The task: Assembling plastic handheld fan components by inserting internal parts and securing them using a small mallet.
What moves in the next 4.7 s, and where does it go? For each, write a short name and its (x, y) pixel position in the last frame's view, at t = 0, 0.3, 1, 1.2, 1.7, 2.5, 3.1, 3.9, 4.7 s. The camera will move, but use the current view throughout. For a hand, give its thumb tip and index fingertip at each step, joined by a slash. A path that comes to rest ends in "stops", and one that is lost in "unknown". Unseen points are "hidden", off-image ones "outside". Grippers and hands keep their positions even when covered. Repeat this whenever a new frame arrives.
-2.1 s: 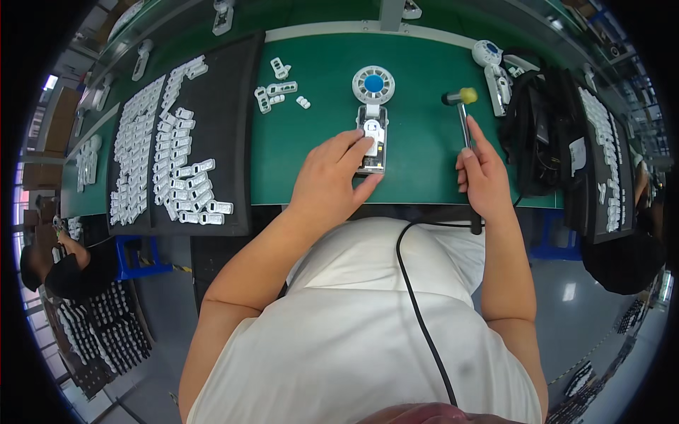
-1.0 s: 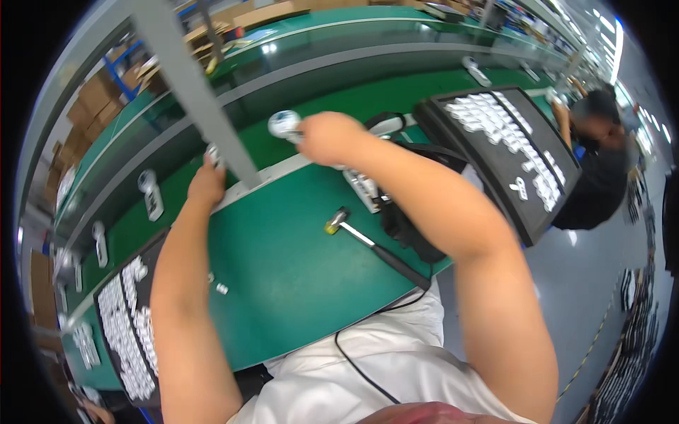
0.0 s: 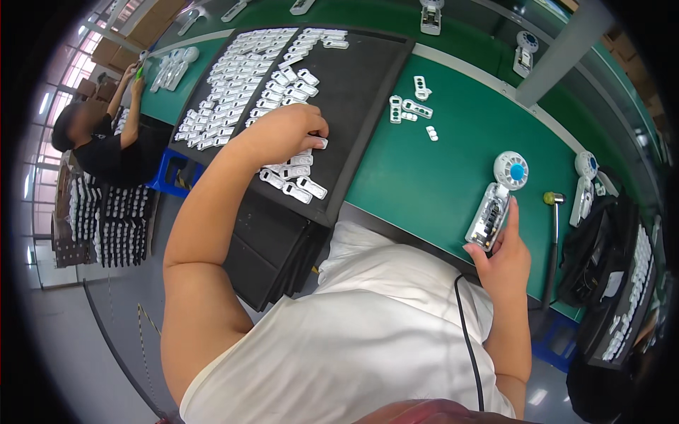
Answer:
small mallet with yellow tip: (554, 244) (554, 244) (554, 244) (554, 244) (554, 244) (554, 244) (554, 244) (554, 244) (506, 253)
white plastic cover insert: (317, 143) (320, 142) (314, 143) (330, 137) (513, 243) (514, 235) (491, 216) stops
left hand: (318, 144)/(320, 136) (320, 141)/(322, 136) (312, 136)/(313, 133) (319, 135)/(325, 129) (480, 244)/(504, 218) (478, 242)/(492, 205) (481, 255)/(498, 181) (475, 247)/(495, 193) (465, 250)/(487, 230)
right hand: (470, 247)/(513, 198) (478, 244)/(517, 204) (501, 252)/(503, 239) (502, 255)/(505, 244) (498, 271)/(515, 240) (505, 250)/(519, 233) (484, 234)/(495, 209) (487, 233)/(494, 214) (509, 273)/(513, 240)

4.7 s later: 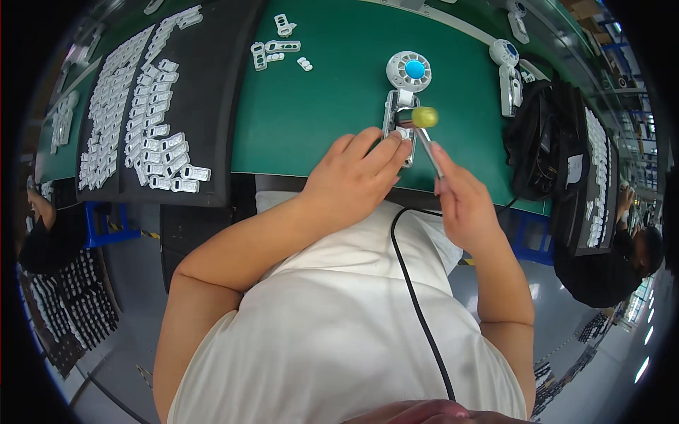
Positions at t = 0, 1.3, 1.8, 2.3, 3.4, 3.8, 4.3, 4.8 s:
small mallet with yellow tip: (436, 164) (468, 161) (468, 161) (471, 135) (483, 149) stops
white handheld fan with blue center: (403, 106) (393, 112) (382, 112) (374, 110) outside stops
white handheld fan with blue center: hidden hidden hidden (519, 11) (521, 58) (419, 115) (424, 104) (424, 104)
white plastic cover insert: (403, 129) (400, 124) (394, 128) (389, 126) hidden hidden hidden hidden
white plastic cover insert: hidden hidden hidden hidden hidden (186, 78) (292, 94) (409, 138)
left hand: (388, 176)/(405, 146) (383, 169)/(399, 131) (384, 173)/(393, 133) (386, 164)/(385, 105) (196, 14)/(190, 9) (181, 65)/(174, 68) (284, 116)/(271, 120) (399, 160)/(393, 157)
right hand: (448, 185)/(439, 148) (468, 173)/(468, 136) (467, 177)/(466, 138) (473, 166)/(474, 133) (554, 101)/(544, 74) (392, 181)/(409, 131) (367, 183)/(381, 141) (397, 176)/(417, 144)

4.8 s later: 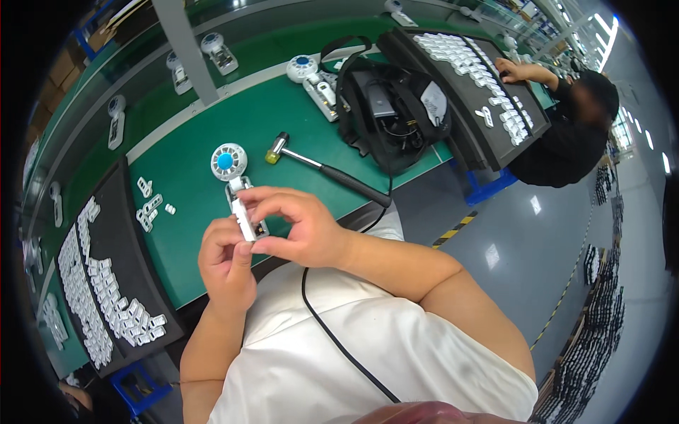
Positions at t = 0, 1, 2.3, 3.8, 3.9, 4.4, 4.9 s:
small mallet with yellow tip: (323, 169) (323, 169) (323, 169) (313, 213) (311, 215) (319, 178) (321, 167)
white handheld fan with blue center: (238, 188) (248, 186) (254, 183) (265, 174) (267, 175) (263, 182) (256, 194)
white plastic cover insert: (244, 220) (283, 194) (253, 204) (251, 202) (252, 203) (252, 203) (251, 209)
left hand: (247, 242)/(246, 241) (274, 229)/(249, 194) (280, 254)/(259, 217) (270, 240)/(260, 216) (269, 236)/(255, 212) (271, 240)/(253, 212) (270, 245)/(249, 214)
right hand: (255, 253)/(250, 221) (295, 214)/(284, 184) (270, 219)/(257, 201) (329, 218)/(305, 189) (324, 219)/(299, 191) (328, 184)/(313, 160) (335, 147)/(320, 123)

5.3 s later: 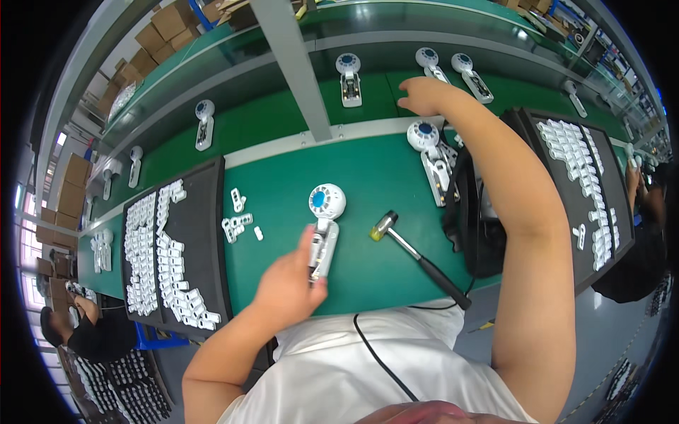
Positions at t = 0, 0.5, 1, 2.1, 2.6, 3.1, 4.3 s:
white handheld fan with blue center: (324, 231) (278, 101) (328, 74) (328, 74) (328, 74) hidden hidden
white handheld fan with blue center: (349, 79) (357, 83) (360, 261) (337, 256) (332, 260) (333, 254) (333, 254)
white plastic cover insert: hidden hidden hidden (293, 297) (386, 270) (383, 271) (348, 267)
left hand: (320, 278)/(305, 226) (285, 120)/(273, 98) (153, 196)/(154, 192) (286, 319)/(287, 321) (344, 302)/(332, 262) (352, 295)/(336, 252) (356, 295)/(331, 243)
right hand: (399, 103)/(401, 86) (356, 103)/(359, 89) (379, 312)/(370, 268) (307, 330)/(305, 309) (384, 293)/(387, 275) (391, 287)/(388, 270) (353, 287)/(345, 265)

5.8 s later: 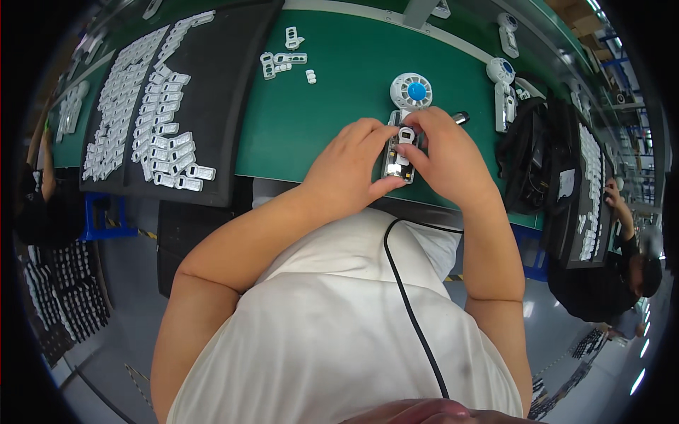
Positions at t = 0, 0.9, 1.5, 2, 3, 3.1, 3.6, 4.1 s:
small mallet with yellow tip: (460, 119) (460, 119) (460, 119) (460, 119) (460, 119) (460, 119) (460, 119) (458, 181)
white plastic cover insert: (405, 144) (410, 146) (346, 105) (287, 75) stops
left hand: (394, 181)/(392, 132) (395, 176)/(394, 126) (290, 102)/(283, 67) (179, 109)/(173, 109) (401, 176)/(407, 112) (401, 177)/(407, 113) (395, 193)/(408, 138) (388, 199)/(404, 164)
right hand: (403, 148)/(410, 126) (403, 148)/(419, 132) (408, 107)/(408, 70) (438, 122)/(441, 94) (418, 166)/(425, 137) (411, 167)/(415, 139) (412, 164)/(410, 138) (457, 186)/(453, 164)

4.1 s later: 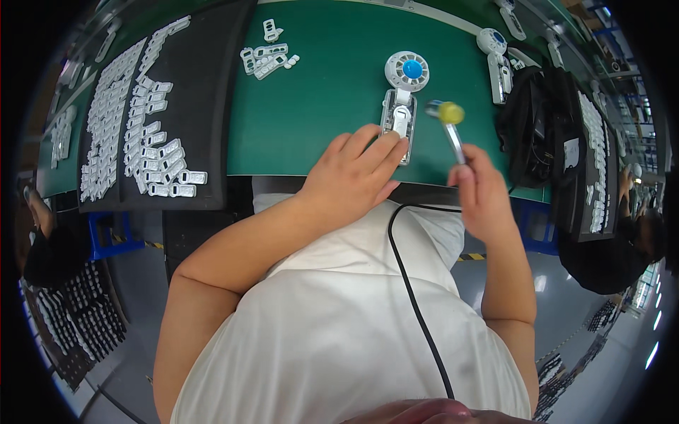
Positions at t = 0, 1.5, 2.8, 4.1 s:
small mallet with yellow tip: (460, 159) (489, 136) (490, 118) (490, 118)
white handheld fan with blue center: (402, 106) (393, 107) outside hidden
white handheld fan with blue center: hidden hidden outside (411, 93)
left hand: (389, 183)/(402, 146) (381, 172)/(386, 133) outside (392, 186)/(399, 172)
right hand: (460, 164)/(454, 141) (466, 143)/(457, 120) (466, 5)/outside (403, 192)/(413, 144)

